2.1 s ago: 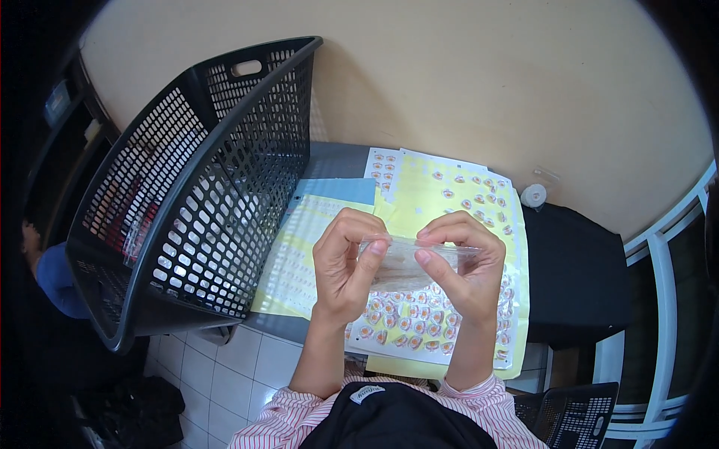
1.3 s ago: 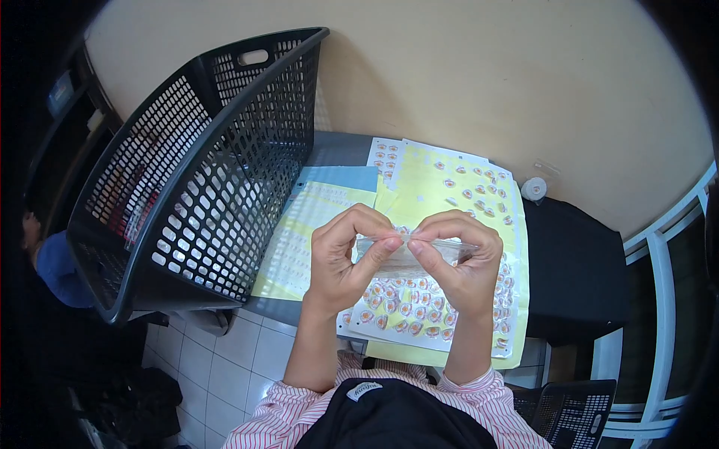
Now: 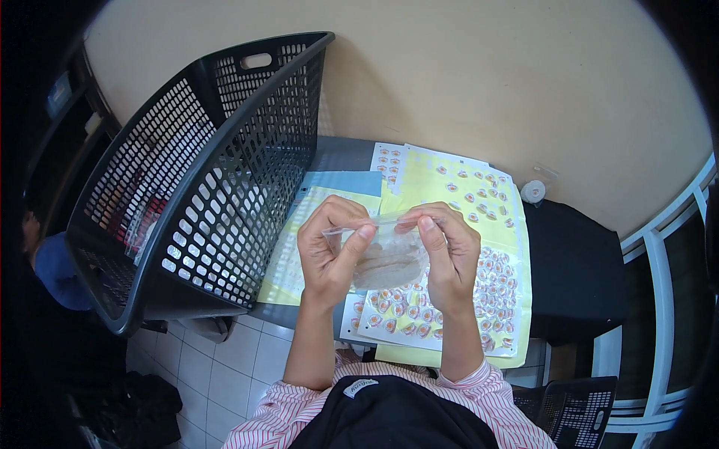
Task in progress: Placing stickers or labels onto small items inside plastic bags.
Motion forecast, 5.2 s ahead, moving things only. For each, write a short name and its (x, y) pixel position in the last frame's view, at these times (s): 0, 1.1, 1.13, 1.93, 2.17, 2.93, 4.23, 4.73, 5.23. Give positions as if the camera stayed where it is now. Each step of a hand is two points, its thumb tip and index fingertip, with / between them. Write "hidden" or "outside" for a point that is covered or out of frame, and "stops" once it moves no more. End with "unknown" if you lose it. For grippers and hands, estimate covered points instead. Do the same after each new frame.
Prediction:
clear zip bag with white round pads: (388, 256) (317, 248) (316, 248) (311, 318) (315, 319) (319, 319) (340, 263) (444, 238) (455, 245)
small white label: hidden hidden hidden hidden hidden hidden (379, 220) (428, 226) (441, 233)
left hand: (371, 230)/(364, 232) (292, 225)/(313, 219) (288, 227)/(310, 219) (301, 303)/(311, 301) (307, 307)/(317, 306) (312, 304)/(322, 302) (341, 250)/(343, 233) (441, 241)/(441, 213) (459, 256)/(454, 223)
right hand: (418, 221)/(406, 223) (355, 224)/(353, 219) (352, 227)/(348, 222) (309, 259)/(319, 229) (310, 257)/(322, 229) (313, 257)/(319, 245) (380, 225)/(386, 216) (433, 232)/(437, 230) (446, 237)/(450, 235)

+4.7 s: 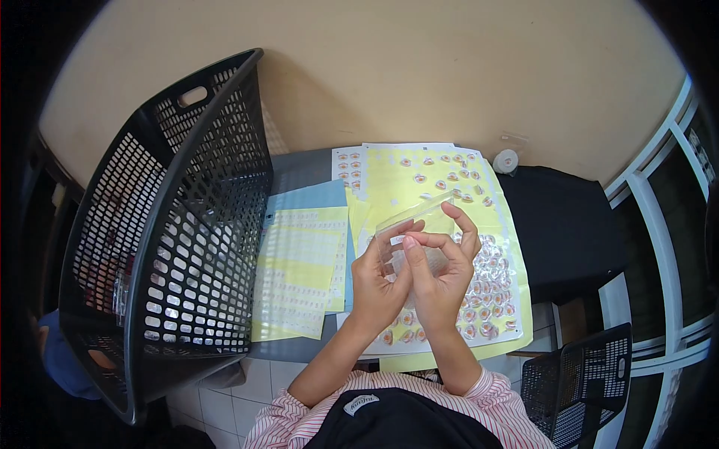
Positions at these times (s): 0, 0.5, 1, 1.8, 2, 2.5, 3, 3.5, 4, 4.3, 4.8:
clear zip bag with white round pads: (418, 247) (432, 251) (431, 255) (319, 310) (315, 310) (325, 305) (389, 269) (396, 276) (397, 273) (404, 269) (443, 261)
small white label: (398, 239) (414, 241) (410, 248) hidden hidden hidden (350, 222) (367, 226) (364, 226) (370, 222) (404, 218)
round orange and pink sticker: hidden hidden (494, 203) (489, 204) (466, 199) (472, 194) (399, 273) (404, 290) (405, 287) (414, 280) (450, 273)
left hand: (416, 251)/(409, 220) (439, 259)/(426, 226) (433, 267)/(422, 234) (297, 292)/(302, 281) (291, 294)/(301, 284) (303, 296)/(303, 283) (374, 260)/(371, 234) (381, 263)/(380, 241) (386, 265)/(381, 239) (415, 285)/(388, 235) (445, 276)/(421, 226)
right hand: (404, 245)/(408, 241) (420, 245)/(424, 242) (420, 247)/(443, 231) (487, 209)/(487, 200) (468, 206)/(468, 199) (476, 198)/(476, 196) (425, 278)/(414, 273) (418, 286)/(406, 282) (417, 285)/(400, 271) (435, 274)/(426, 259) (455, 297)/(446, 266)

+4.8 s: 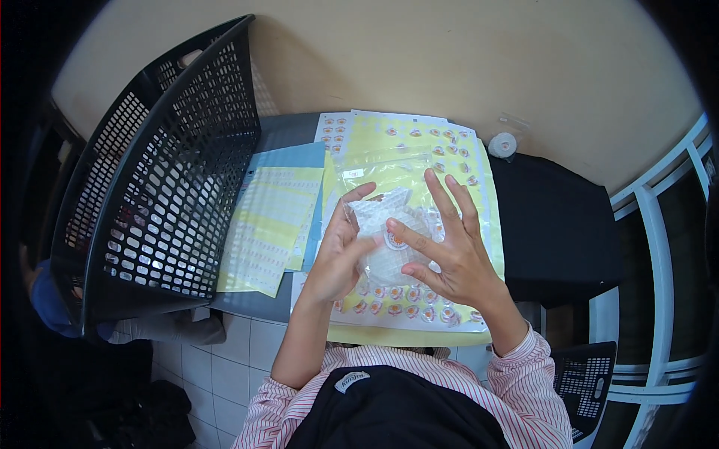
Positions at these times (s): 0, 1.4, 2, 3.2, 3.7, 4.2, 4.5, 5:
clear zip bag with white round pads: (392, 224) (523, 161) (495, 158) (505, 141) stops
small white label: (354, 174) hidden hidden (492, 125) (489, 126) (492, 127) (488, 125) hidden
round orange and pink sticker: (395, 238) (511, 166) hidden (499, 151) (497, 155) (498, 156) (495, 153) hidden
left hand: (390, 241)/(375, 185) (254, 296)/(242, 288) (255, 304)/(247, 299) (255, 302)/(251, 299) (255, 300)/(252, 299) (256, 301)/(252, 300) (256, 302)/(251, 299) (264, 313)/(269, 315)
right hand: (401, 266)/(392, 230) (511, 176)/(512, 168) (495, 175)/(500, 146) (500, 154)/(510, 148) (498, 158)/(503, 152) (494, 164)/(503, 150) (489, 164)/(508, 148) (537, 98)/(545, 87)

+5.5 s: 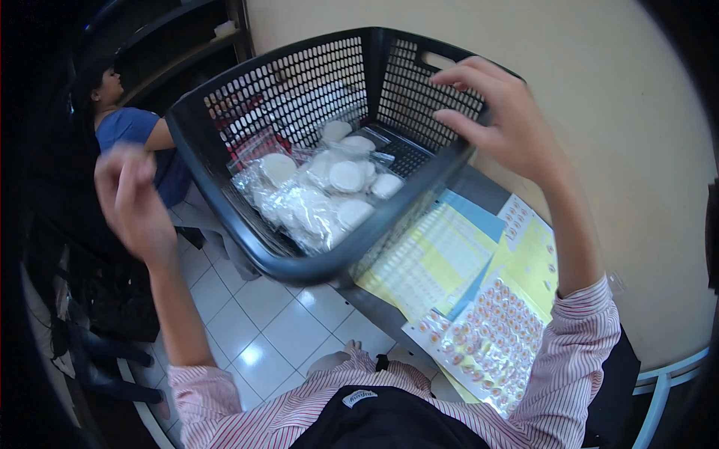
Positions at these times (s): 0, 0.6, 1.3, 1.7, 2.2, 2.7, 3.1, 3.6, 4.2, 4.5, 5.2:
clear zip bag with white round pads: hidden (342, 130) (359, 130) (487, 24) (668, 239) (638, 358) (591, 401) (566, 395) (555, 386) (559, 396) (567, 409)
left hand: (126, 168)/(132, 160) (327, 144)/(317, 140) (354, 125)/(350, 125) (448, 8)/(446, 7) (669, 253)/(662, 176) (651, 353)/(653, 349) (592, 396)/(604, 380) (581, 379)/(584, 375) (570, 377)/(573, 372) (575, 388)/(577, 382) (583, 402)/(585, 399)
right hand: (448, 112)/(446, 82) (386, 148)/(396, 120) (381, 122)/(398, 98) (508, 53)/(550, 63) (644, 246)/(673, 245) (626, 383)/(658, 376) (615, 390)/(613, 384) (587, 385)/(591, 383) (574, 381)/(579, 377) (578, 392)/(583, 388) (584, 405)/(586, 403)

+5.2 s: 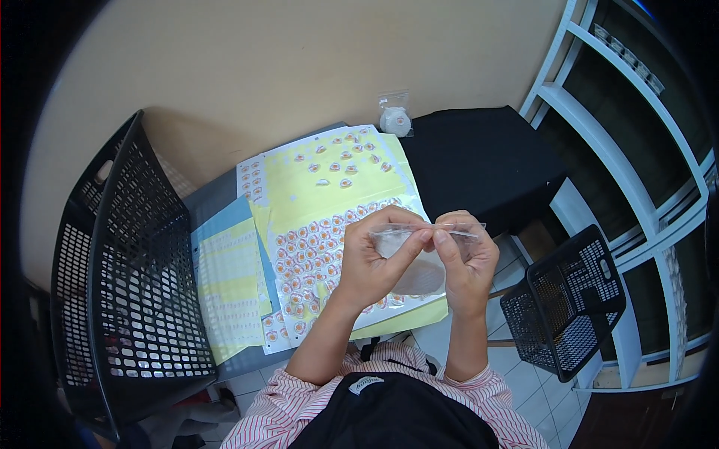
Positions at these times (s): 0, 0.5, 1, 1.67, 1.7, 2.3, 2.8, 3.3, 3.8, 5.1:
clear zip bag with white round pads: (420, 262) (406, 241) (372, 237) (336, 273) (335, 271) (330, 266) (364, 255) (404, 241) (427, 233) (374, 255)
left hand: (427, 236)/(426, 230) (380, 214)/(376, 212) (359, 234)/(351, 233) (338, 261)/(332, 254) (336, 260)/(330, 254) (321, 253)/(315, 249) (356, 243)/(351, 240) (392, 231)/(380, 225) (419, 225)/(394, 210) (362, 248)/(357, 245)
right hand: (434, 235)/(435, 230) (425, 214)/(427, 209) (393, 234)/(398, 198) (350, 256)/(347, 257) (349, 256)/(346, 258) (338, 249)/(336, 249) (369, 240)/(368, 242) (404, 229)/(425, 173) (423, 224)/(445, 167) (376, 236)/(378, 230)

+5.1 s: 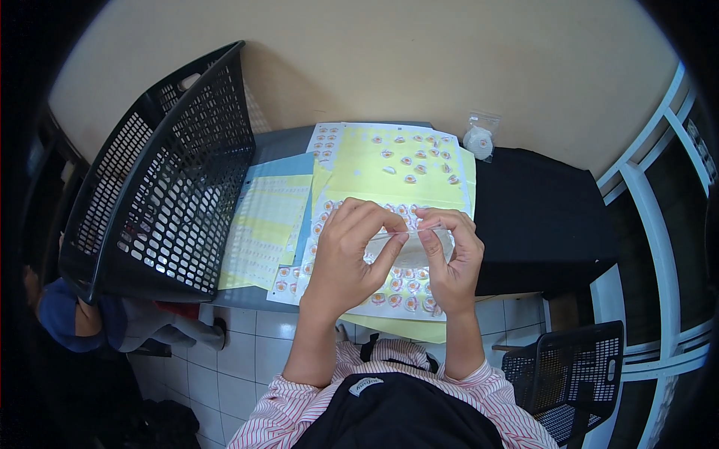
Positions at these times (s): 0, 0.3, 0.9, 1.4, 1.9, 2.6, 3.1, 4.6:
clear zip bag with white round pads: (409, 248) (376, 242) (362, 228) (376, 205) (273, 206) (295, 215) (297, 206) (379, 180)
left hand: (401, 237)/(398, 232) (370, 227)/(368, 220) (359, 215)/(355, 209) (369, 239)/(360, 180) (266, 219)/(266, 207) (287, 227)/(289, 215) (291, 225)/(289, 207) (371, 212)/(365, 178)
right hand: (419, 231)/(423, 227) (385, 224)/(387, 220) (372, 213)/(377, 211) (439, 184)/(435, 178) (368, 208)/(371, 193) (403, 175)/(406, 175) (399, 177)/(402, 172) (422, 191)/(414, 179)

